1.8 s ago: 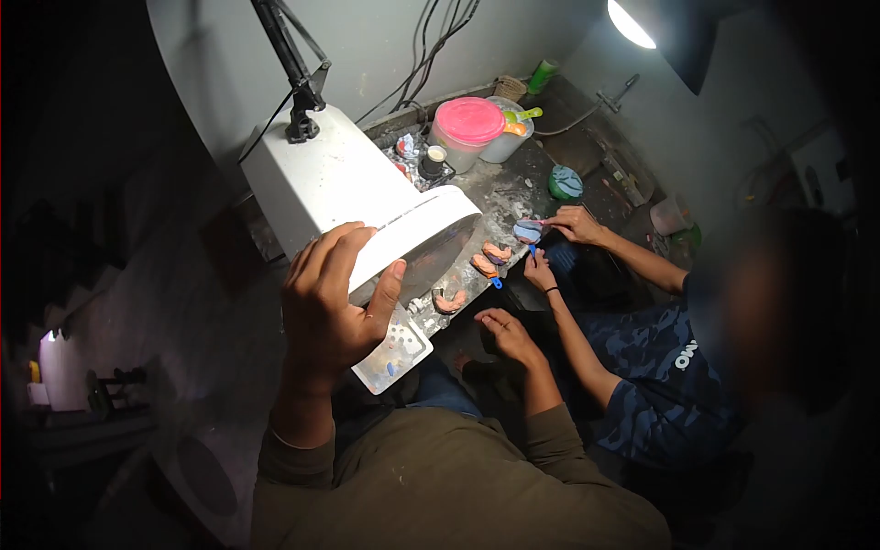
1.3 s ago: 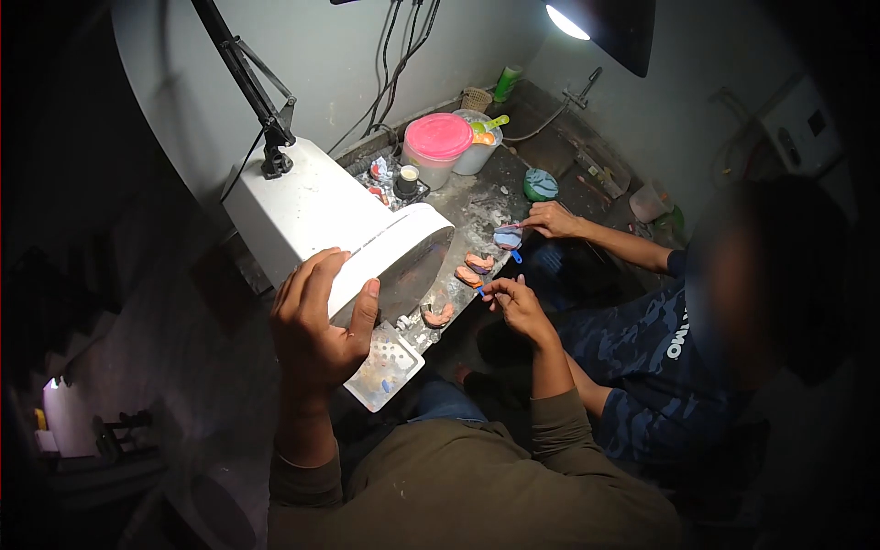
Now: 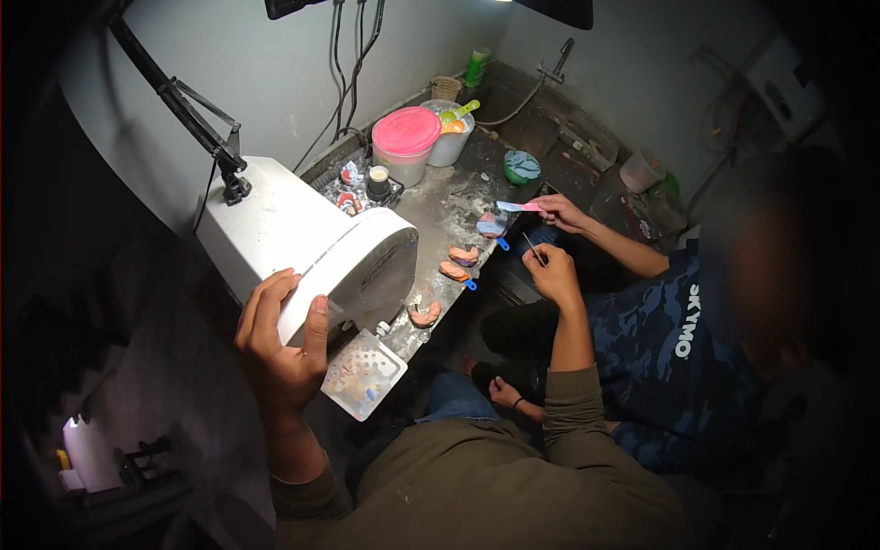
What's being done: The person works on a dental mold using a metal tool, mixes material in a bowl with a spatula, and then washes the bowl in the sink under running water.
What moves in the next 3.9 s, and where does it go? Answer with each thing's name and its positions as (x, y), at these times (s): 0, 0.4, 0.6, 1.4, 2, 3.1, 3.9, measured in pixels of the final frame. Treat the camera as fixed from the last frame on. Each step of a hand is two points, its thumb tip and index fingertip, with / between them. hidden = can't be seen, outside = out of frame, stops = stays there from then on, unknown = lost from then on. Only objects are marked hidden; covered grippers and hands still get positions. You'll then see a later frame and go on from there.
green mixing bowl: (521, 168) (521, 168) (521, 168) (521, 168) (519, 170) (490, 220) (491, 232)
pink spatula: (520, 206) (520, 206) (520, 206) (545, 188) (555, 196) (470, 228) (454, 267)
thin metal dental tool: (532, 247) (561, 219) (544, 203) (564, 182) (569, 174) hidden hidden
left hand: (318, 300)/(297, 281) (318, 301)/(305, 283) (304, 302)/(296, 281) (516, 235)/(506, 228) (516, 169)/(507, 171) (470, 201)/(462, 193) (456, 212)/(465, 209)
right hand: (526, 255)/(531, 259) (551, 221)/(556, 209) (541, 213)/(538, 208) (549, 190)/(551, 185) (553, 178)/(561, 180) (502, 237)/(513, 234) (480, 256)/(478, 278)

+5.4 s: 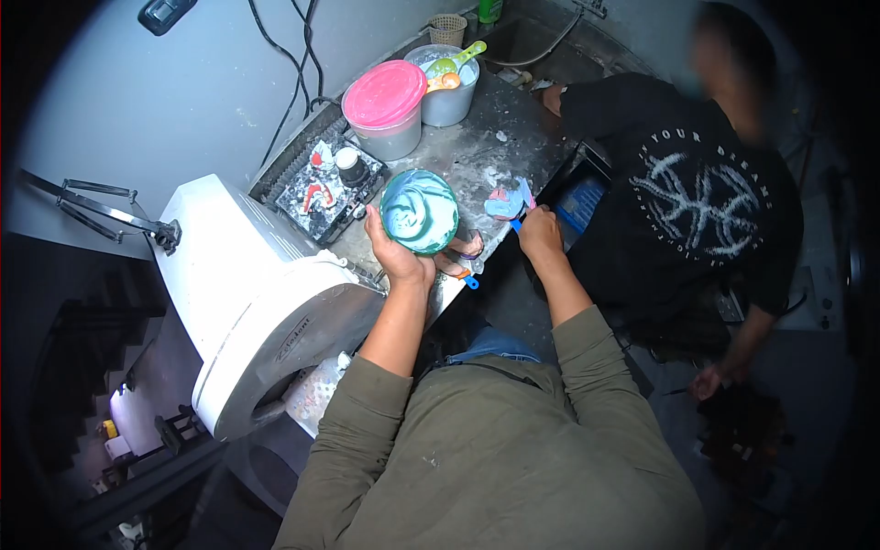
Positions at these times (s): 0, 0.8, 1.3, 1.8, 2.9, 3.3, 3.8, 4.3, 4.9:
green mixing bowl: (418, 212) (416, 216) (448, 226) (435, 224) (434, 286) (436, 351) (415, 457) (399, 504) (408, 488)
pink spatula: (528, 197) (533, 205) (470, 237) (452, 252) (469, 311) (469, 370) (446, 470) (429, 508) (445, 499)
thin metal dental tool: hidden hidden hidden (549, 222) (528, 216) (502, 220) (465, 332) (419, 352) (445, 355)
blue-handled dental mold tray with blue plaster: (503, 205) (503, 205) (503, 205) (505, 204) (488, 199) (452, 208) (417, 338) (381, 356) (382, 356)
left hand: (363, 213)/(388, 194) (366, 213)/(389, 196) (397, 215)/(426, 204) (393, 225)/(417, 204) (388, 292)/(422, 259) (388, 350)/(424, 311) (372, 447)/(398, 422) (366, 501)/(386, 474) (367, 481)/(383, 448)
right hand: (529, 210)/(537, 215) (536, 218)/(543, 220) (482, 244)/(499, 246) (528, 225)/(534, 228) (507, 222)/(503, 225) (478, 229)/(472, 232) (446, 351)/(443, 353) (406, 370)/(404, 374) (443, 374)/(445, 370)

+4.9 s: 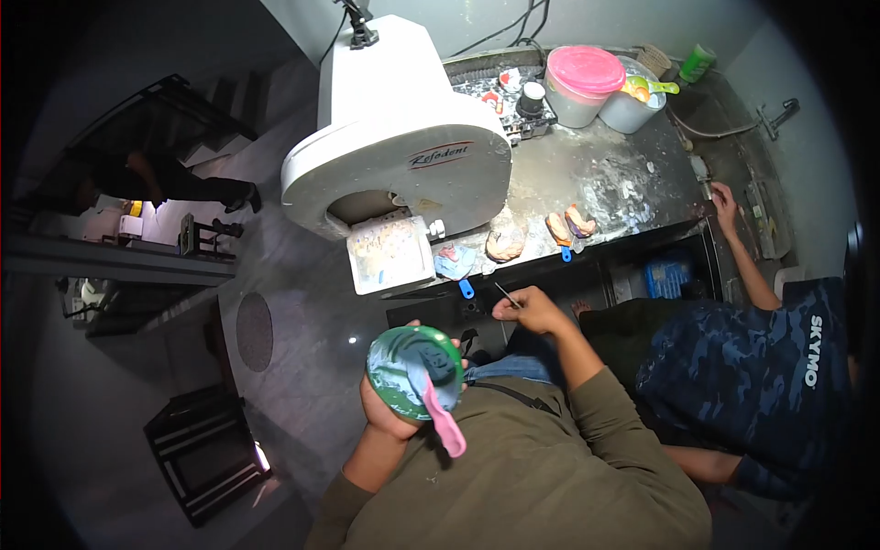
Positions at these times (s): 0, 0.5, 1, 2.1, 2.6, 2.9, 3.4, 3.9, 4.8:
green mixing bowl: (414, 373) (517, 298) (542, 291) (471, 331) (436, 320) (399, 329) (387, 336) (391, 332) (396, 332)
pink spatula: (436, 410) (529, 332) (560, 310) (499, 305) (454, 357) (480, 275) (461, 264) (463, 262) (469, 258)
thin metal dental tool: (509, 297) (626, 210) hidden (514, 314) (496, 366) (496, 291) (461, 283) (464, 283) hidden
left hand: (378, 344)/(419, 321) (489, 265)/(532, 263) (496, 260)/(535, 268) (470, 320)/(466, 305) (406, 321)/(418, 298) (363, 329)/(383, 311) (350, 337)/(370, 320) (354, 332)/(375, 316) (358, 330)/(378, 316)
right hand: (496, 312)/(498, 311) (614, 201)/(607, 223) (603, 219)/(599, 242) (525, 317)/(523, 311) (473, 364)/(471, 383) (490, 294)/(492, 302) (472, 285)/(475, 286) (474, 286)/(476, 286) (476, 274)/(481, 280)

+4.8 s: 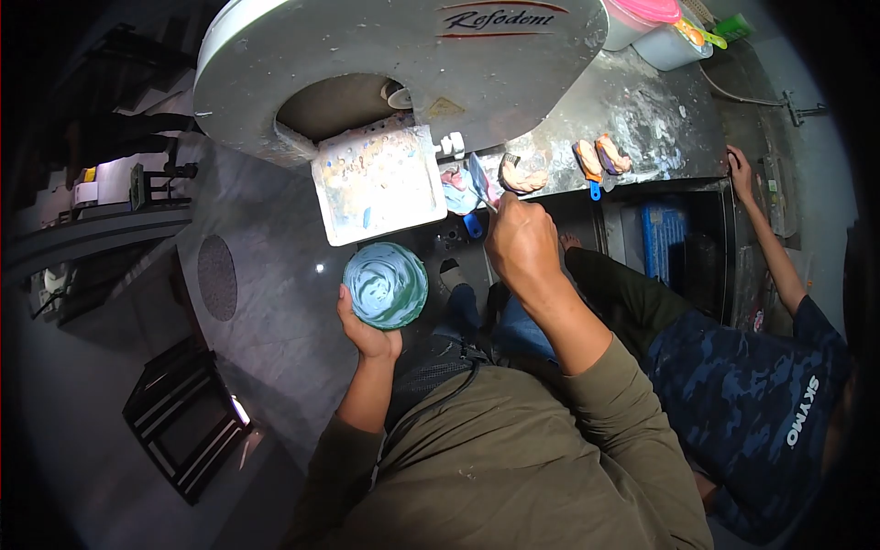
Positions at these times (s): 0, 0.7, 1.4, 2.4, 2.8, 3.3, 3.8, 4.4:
green mixing bowl: (385, 285) (437, 293) (430, 286) (385, 278) (388, 277) (394, 277) (395, 278) (404, 281)
pink spatula: (488, 188) (453, 284) (436, 315) (482, 183) (489, 186) (495, 171) (505, 172) (498, 169)
thin metal dental tool: hidden (475, 299) (472, 329) (475, 219) (488, 219) (504, 204) (516, 201) (507, 191)
left hand: (335, 287)/(360, 263) (395, 306)/(402, 255) (402, 273)/(419, 246) (335, 267)/(363, 248) (342, 264)/(363, 244) (347, 264)/(369, 245) (350, 266)/(370, 246) (358, 268)/(383, 251)
right hand: (499, 210)/(502, 218) (503, 305)/(500, 300) (456, 327)/(458, 335) (494, 217)/(502, 225) (508, 219)/(513, 222) (524, 196)/(523, 186) (535, 196)/(528, 182) (528, 186)/(526, 182)

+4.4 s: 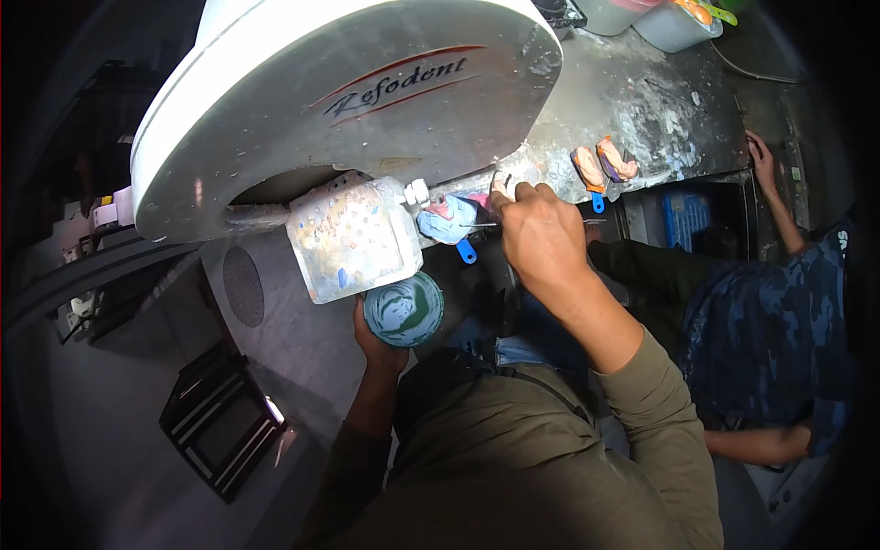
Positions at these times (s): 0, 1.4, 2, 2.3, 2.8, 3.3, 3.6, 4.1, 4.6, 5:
green mixing bowl: (403, 308) (424, 347) (481, 298) (479, 321) (555, 240) (567, 217) (541, 241) (570, 235) (660, 148) (714, 111)
pink spatula: (478, 201) (443, 365) (484, 367) (500, 368) (550, 265) (604, 262) (566, 286) (593, 288) (700, 208) (750, 157)
thin metal dental tool: (490, 224) (469, 382) (519, 312) (578, 244) (656, 156) (720, 101) (742, 127) (761, 116) hidden (762, 158)
left hand: (357, 299)/(380, 280) (370, 340)/(412, 311) (448, 301)/(481, 279) (424, 304)/(480, 286) (523, 248)/(537, 206) (581, 232)/(553, 166) (540, 263)/(541, 198) (568, 250)/(564, 186) (673, 143)/(625, 116) (727, 99)/(676, 87)
right hand: (511, 218)/(511, 212) (464, 384)/(468, 366) (525, 320)/(506, 289) (578, 245)/(571, 248) (656, 155)/(650, 163) (733, 67)/(699, 111) (756, 97)/(718, 124) (775, 94)/(740, 106) unknown

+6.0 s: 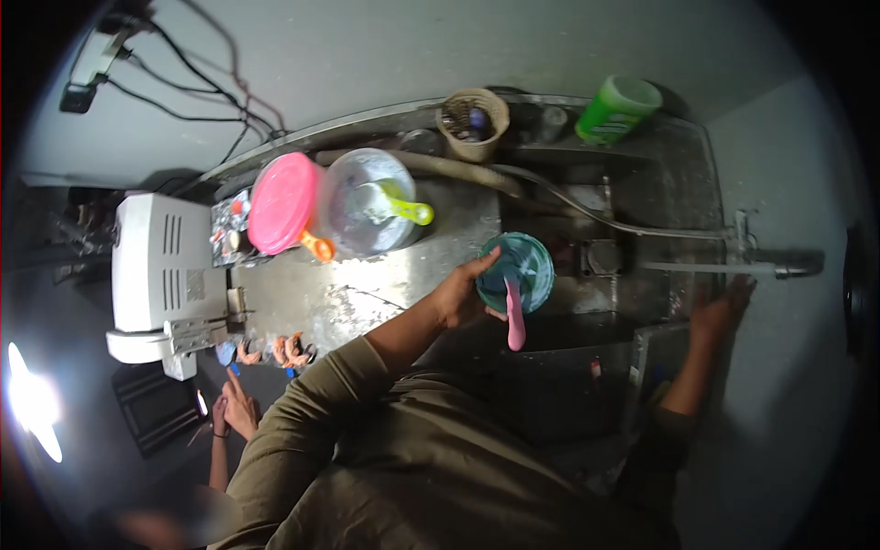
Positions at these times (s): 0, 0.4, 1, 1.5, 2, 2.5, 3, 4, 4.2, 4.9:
green mixing bowl: (514, 274) (569, 269) (543, 272) (548, 271) (538, 266) (543, 271) (542, 272) (523, 291) (528, 269) (536, 262)
pink spatula: (513, 305) (583, 284) hidden hidden hidden hidden hidden hidden hidden hidden
left hand: (493, 245)/(517, 260) (559, 240)/(560, 248) (555, 254)/(554, 259) (558, 272)/(551, 267) (551, 255)/(550, 258) (552, 262)/(552, 265) (554, 261)/(550, 260) (520, 286)/(521, 273) (539, 266)/(533, 270) (527, 250)/(533, 259)
right hand: (712, 281)/(739, 273) (613, 261)/(606, 253) (537, 279)/(548, 277) (541, 271)/(535, 278) (544, 265)/(533, 274) (547, 258)/(533, 269) (544, 262)/(532, 266) (536, 274)/(529, 272) (522, 261)/(520, 259) (515, 254)/(510, 261)

